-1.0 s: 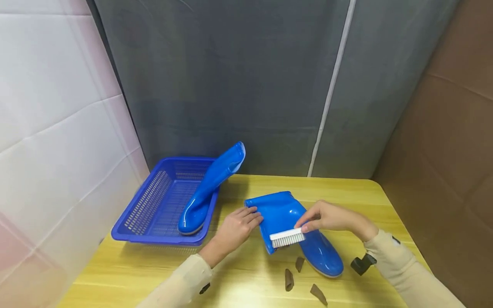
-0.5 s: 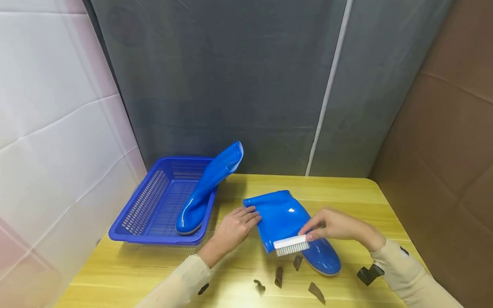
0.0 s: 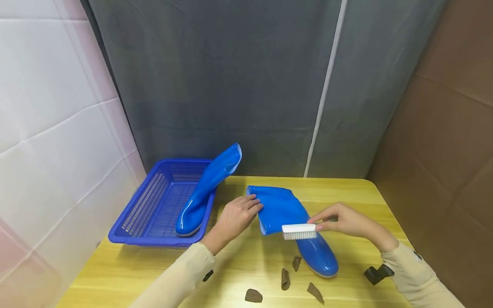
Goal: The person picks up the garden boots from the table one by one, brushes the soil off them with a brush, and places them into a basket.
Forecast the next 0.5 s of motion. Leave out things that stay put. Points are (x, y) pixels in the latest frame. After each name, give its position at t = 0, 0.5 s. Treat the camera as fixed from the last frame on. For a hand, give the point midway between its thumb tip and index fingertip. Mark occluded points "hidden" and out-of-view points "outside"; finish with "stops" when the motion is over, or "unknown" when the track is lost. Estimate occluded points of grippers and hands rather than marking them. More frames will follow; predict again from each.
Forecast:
white scrubbing brush: (300, 231) (311, 240)
left hand: (251, 206) (260, 183)
right hand: (300, 226) (311, 235)

